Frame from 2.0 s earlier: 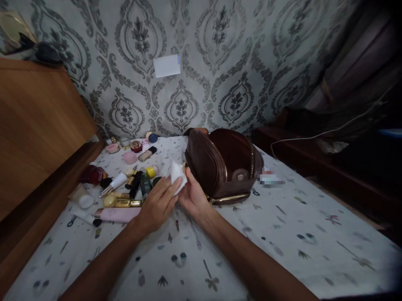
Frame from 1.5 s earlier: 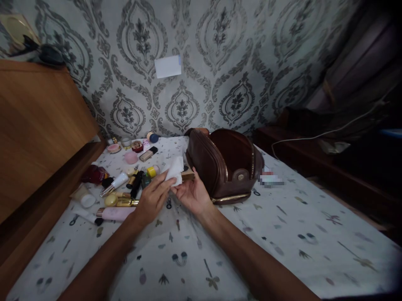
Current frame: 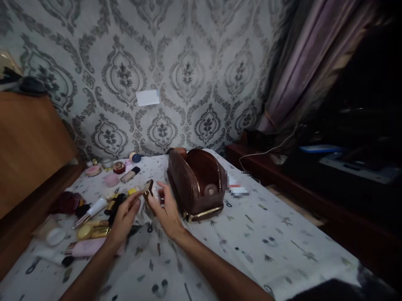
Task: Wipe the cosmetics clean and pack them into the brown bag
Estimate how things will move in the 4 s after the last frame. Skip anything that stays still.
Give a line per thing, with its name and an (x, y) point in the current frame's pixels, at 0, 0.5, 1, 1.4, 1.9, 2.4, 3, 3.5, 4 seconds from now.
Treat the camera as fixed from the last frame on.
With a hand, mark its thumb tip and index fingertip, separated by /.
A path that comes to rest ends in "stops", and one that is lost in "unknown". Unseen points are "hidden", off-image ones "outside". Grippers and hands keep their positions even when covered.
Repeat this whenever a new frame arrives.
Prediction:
square gold compact with black center: (150, 189) (200, 135) (192, 145) (186, 151) (186, 152) (186, 153) hidden hidden hidden
right hand: (149, 197)/(156, 183) (203, 126)/(200, 132) (187, 145)/(190, 143) (183, 156)/(186, 153) unknown

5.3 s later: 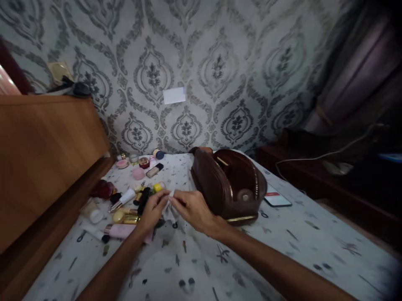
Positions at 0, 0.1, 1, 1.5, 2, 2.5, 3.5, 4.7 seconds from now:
white wipe: (170, 206) (168, 205) (162, 203) (163, 198) hidden hidden (162, 220) (173, 223)
red faceted jar with rose-gold lid: (144, 163) (144, 163) (144, 163) (144, 163) (144, 163) (147, 162) (181, 203) (182, 208)
left hand: (170, 196)/(174, 194) (168, 195)/(173, 194) (162, 192)/(165, 190) (160, 190)/(165, 190) (145, 159)/(142, 156) (150, 160)/(147, 158) (181, 208)/(184, 189) (177, 208)/(177, 210)
right hand: (171, 197)/(175, 209) (169, 200)/(172, 212) (164, 209)/(159, 210) (163, 210)/(158, 212) (164, 205)/(159, 210) (165, 205)/(162, 213) (189, 193)/(174, 196) (187, 199)/(178, 202)

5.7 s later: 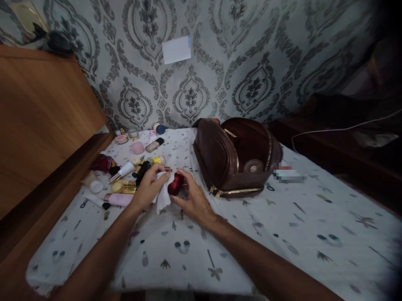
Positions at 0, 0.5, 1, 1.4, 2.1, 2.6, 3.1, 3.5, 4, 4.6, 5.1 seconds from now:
white wipe: (163, 192) (150, 191) (160, 178) (160, 177) (156, 175) (160, 176) (164, 173) (171, 176) (173, 181) (165, 177) (165, 176)
red faceted jar with rose-gold lid: (175, 184) (162, 197) (177, 176) (178, 176) (175, 178) (179, 176) (181, 172) (183, 171) (187, 176) (181, 177) (180, 177)
left hand: (169, 172)/(165, 174) (167, 172)/(162, 173) (170, 180)/(171, 168) (171, 179)/(170, 172) (159, 161)/(161, 167) (167, 170)/(173, 167) (170, 172)/(174, 165) (175, 178)/(177, 164) (178, 182)/(182, 171) (171, 174)/(173, 166) (174, 176)/(174, 166)
right hand: (171, 194)/(174, 169) (162, 212)/(160, 183) (180, 179)/(178, 171) (175, 184)/(182, 169) (169, 191)/(178, 171) (182, 176)/(181, 172) (188, 169)/(181, 172) (186, 172)/(186, 169) (181, 176)/(183, 169) (186, 170)/(183, 173) (186, 171)/(185, 170)

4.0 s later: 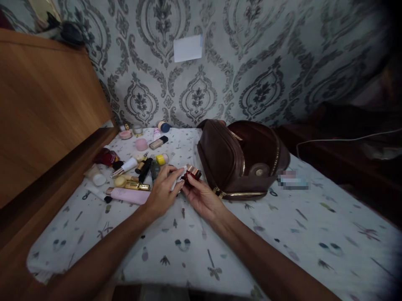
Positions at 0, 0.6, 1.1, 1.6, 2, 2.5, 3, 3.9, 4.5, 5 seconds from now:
white wipe: (178, 179) (169, 174) (170, 174) (174, 176) (172, 177) (168, 176) (175, 178) (170, 175) (170, 176) (172, 178)
red faceted jar with rose-gold lid: (192, 175) (185, 175) (184, 176) (187, 175) (188, 178) (187, 177) (187, 177) (182, 181) (184, 177) (184, 177)
left hand: (183, 181)/(187, 170) (176, 172)/(178, 164) (179, 174)/(179, 164) (183, 178)/(182, 165) (180, 176)/(182, 173) (176, 173)/(178, 171) (188, 183)/(183, 167) (176, 173)/(179, 171) (183, 178)/(181, 169) (186, 183)/(183, 169)
right hand: (185, 175)/(188, 168) (191, 170)/(188, 172) (191, 170)/(190, 169) (192, 170)/(194, 169) (192, 170)/(191, 168) (193, 168)/(187, 168) (193, 169)/(192, 168) (187, 172)/(182, 173) (192, 170)/(178, 177) (191, 173)/(177, 180)

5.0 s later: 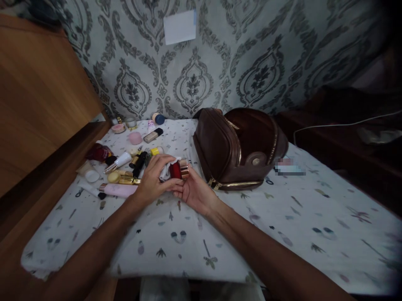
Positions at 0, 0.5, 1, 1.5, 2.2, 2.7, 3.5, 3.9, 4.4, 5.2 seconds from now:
white wipe: (165, 171) (164, 169) (165, 171) (168, 174) (170, 173) stops
red faceted jar with rose-gold lid: (178, 170) (176, 166) (179, 167) (182, 169) (182, 167) (184, 165) (187, 170) stops
left hand: (180, 176)/(176, 161) (177, 172)/(174, 156) (176, 171)/(177, 162) (161, 181)/(179, 159) (165, 171)/(173, 166) (166, 172)/(174, 168) (170, 174)/(179, 169) (167, 171)/(176, 166) stops
right hand: (186, 165)/(171, 173) (184, 162)/(177, 169) (184, 162)/(182, 167) (189, 160)/(181, 166) (190, 163)/(183, 164) (189, 158)/(181, 162) stops

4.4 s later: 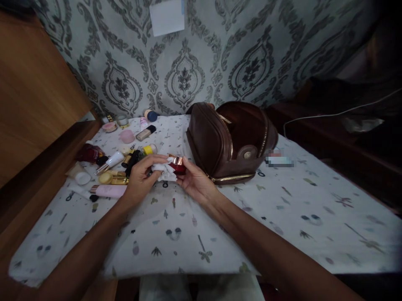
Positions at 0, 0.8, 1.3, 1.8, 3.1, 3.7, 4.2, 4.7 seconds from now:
white wipe: (165, 171) (164, 171) (164, 170) (166, 173) (180, 175) (174, 170) (174, 174) (182, 181)
left hand: (161, 170)/(169, 163) (160, 170)/(169, 164) (159, 169)/(168, 162) (162, 172)/(171, 165) (180, 188)/(187, 185) (168, 177)/(181, 172) (167, 176)/(179, 169) (175, 185)/(190, 184)
right hand: (181, 156)/(176, 158) (182, 155)/(176, 156) (182, 154)/(178, 157) (183, 155)/(179, 157) (182, 154)/(174, 162) (185, 151)/(176, 156) (186, 151)/(175, 156) (189, 150)/(180, 160)

